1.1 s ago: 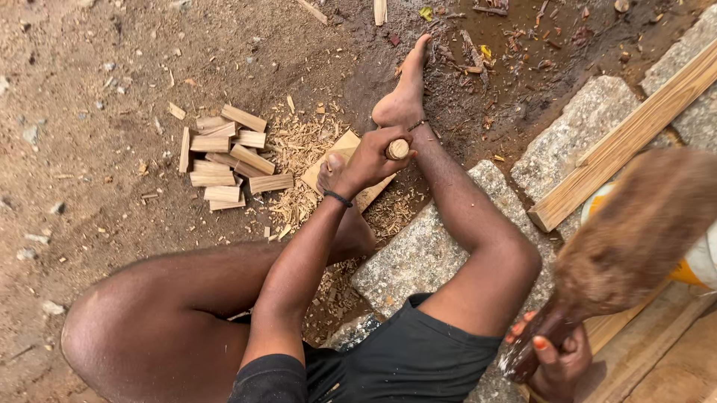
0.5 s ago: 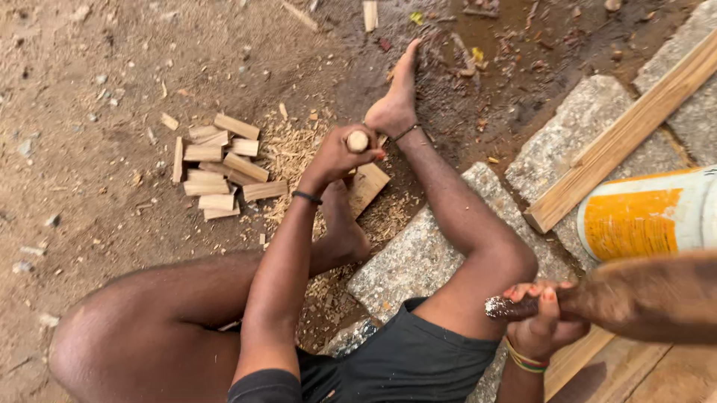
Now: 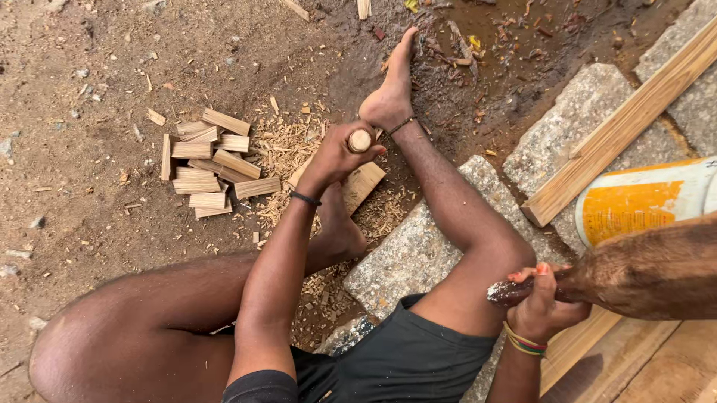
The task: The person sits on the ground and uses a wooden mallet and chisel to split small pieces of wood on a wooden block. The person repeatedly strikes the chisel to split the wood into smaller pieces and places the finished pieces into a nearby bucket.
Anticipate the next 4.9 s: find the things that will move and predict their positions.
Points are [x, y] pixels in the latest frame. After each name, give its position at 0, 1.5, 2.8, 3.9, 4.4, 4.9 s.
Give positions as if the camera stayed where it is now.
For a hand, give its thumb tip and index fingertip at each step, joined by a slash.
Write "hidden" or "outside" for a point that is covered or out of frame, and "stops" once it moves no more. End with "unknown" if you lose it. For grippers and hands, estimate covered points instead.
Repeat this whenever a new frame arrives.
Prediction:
wooden mallet: [639, 274] [644, 163] hidden hidden [398, 170] [683, 210]
right hand: [546, 265]/[563, 262] [443, 124]/[463, 116] unknown

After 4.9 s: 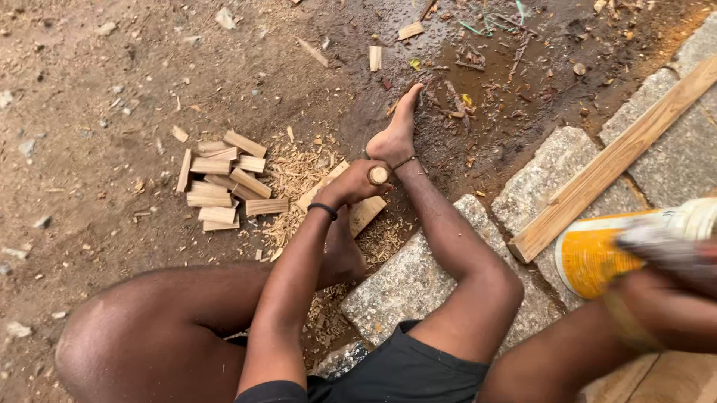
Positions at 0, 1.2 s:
wooden mallet: [670, 250] [399, 187]
right hand: [498, 236]/[529, 221] [426, 239]/[449, 218]

